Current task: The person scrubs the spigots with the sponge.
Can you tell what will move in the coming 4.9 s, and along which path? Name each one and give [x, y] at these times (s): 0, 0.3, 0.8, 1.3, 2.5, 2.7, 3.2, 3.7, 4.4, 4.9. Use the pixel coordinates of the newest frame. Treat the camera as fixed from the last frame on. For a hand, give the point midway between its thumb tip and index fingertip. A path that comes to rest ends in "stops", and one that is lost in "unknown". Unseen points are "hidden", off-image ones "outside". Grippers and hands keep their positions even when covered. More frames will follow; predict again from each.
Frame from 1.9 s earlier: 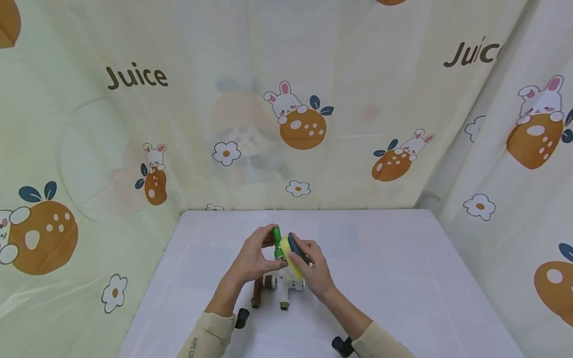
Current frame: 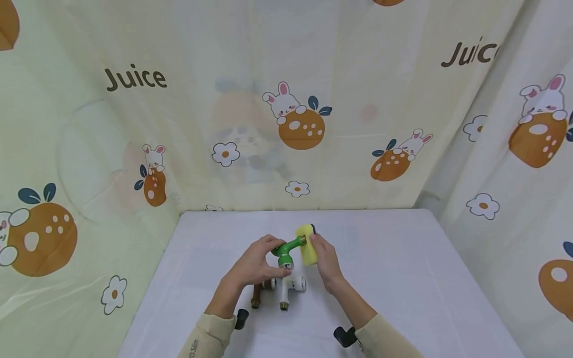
green spigot: [285, 252] [284, 254] [284, 258] [288, 261] [283, 247] [285, 250] [289, 244] [289, 252] [316, 280] [318, 283]
yellow and blue sponge: [307, 245] [309, 243] [303, 243] [310, 237] [293, 260] [291, 266] [295, 267] [308, 253] [335, 250] [340, 251]
left hand: [299, 256] [298, 256] [299, 258] [302, 261] [291, 230] [294, 232] [301, 239] [303, 248] [330, 275] [329, 279]
right hand: [317, 234] [317, 229] [310, 230] [317, 228] [304, 247] [300, 247] [304, 247] [318, 241] [344, 238] [349, 239]

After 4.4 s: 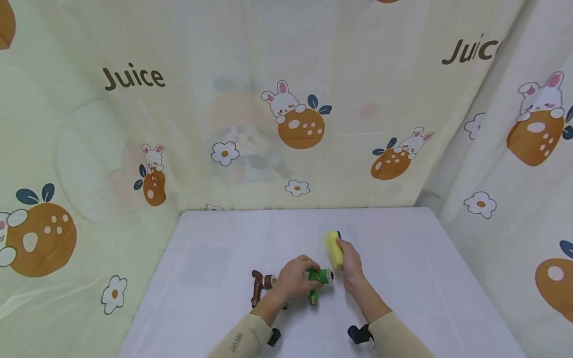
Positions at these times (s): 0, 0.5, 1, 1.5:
left hand: [330, 275] [329, 278] [316, 252] [286, 238]

